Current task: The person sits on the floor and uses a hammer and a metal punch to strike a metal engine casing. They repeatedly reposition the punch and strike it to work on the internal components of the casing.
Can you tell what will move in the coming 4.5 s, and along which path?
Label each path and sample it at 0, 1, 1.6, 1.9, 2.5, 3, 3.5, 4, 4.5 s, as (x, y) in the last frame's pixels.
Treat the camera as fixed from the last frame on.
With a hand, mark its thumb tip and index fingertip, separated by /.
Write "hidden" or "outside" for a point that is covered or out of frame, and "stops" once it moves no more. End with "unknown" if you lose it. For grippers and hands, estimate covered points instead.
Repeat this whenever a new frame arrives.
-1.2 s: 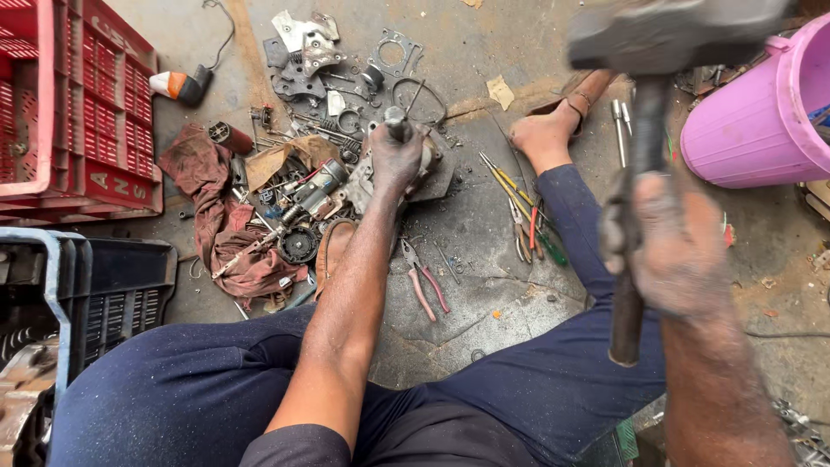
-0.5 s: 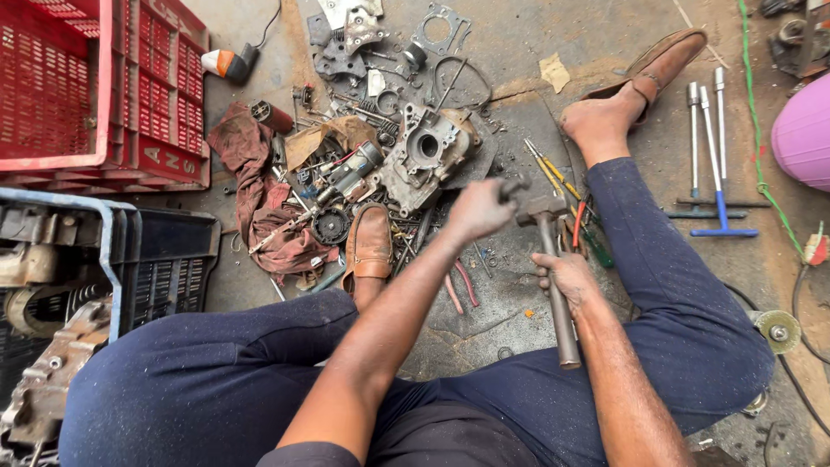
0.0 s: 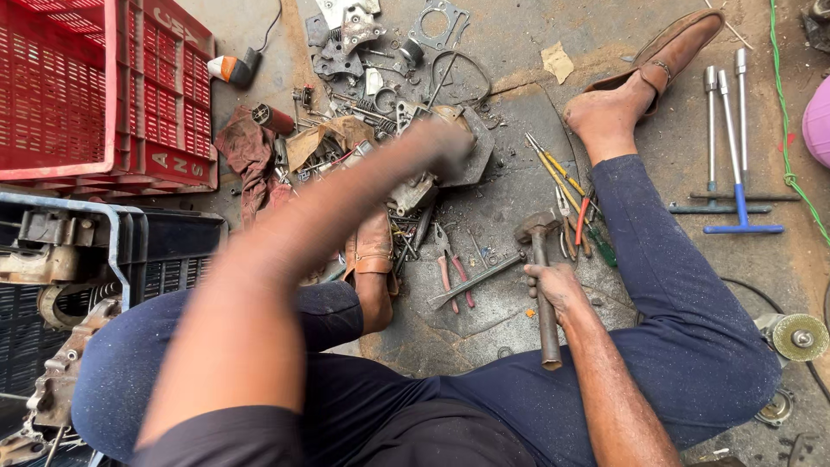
silver engine casing: (418, 162) (431, 148) (434, 139) (439, 140) (436, 150) (438, 150) (442, 152) (445, 149) (456, 140)
left hand: (444, 163)/(439, 166) (434, 182)/(399, 138) (442, 169)/(397, 114) (450, 176)/(435, 141) (422, 189)/(392, 152) (428, 185)/(400, 150) (434, 189)/(406, 157) (443, 185)/(411, 155) (458, 176)/(421, 144)

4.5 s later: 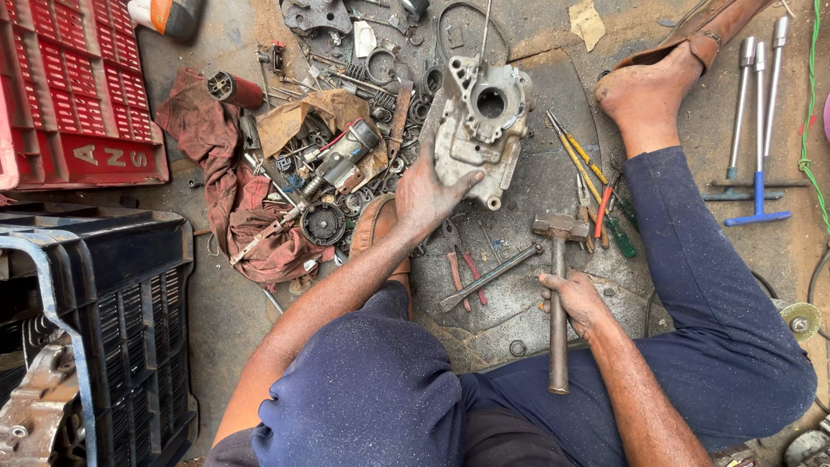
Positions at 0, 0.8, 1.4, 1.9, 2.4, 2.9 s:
silver engine casing: (480, 130) (478, 142) (485, 160) (482, 163) (464, 138) (460, 141)
left hand: (481, 176)/(429, 128) (459, 192)/(430, 141) (453, 192)/(423, 168) (446, 169)/(424, 154) (409, 96)/(392, 109) (408, 93)/(394, 109)

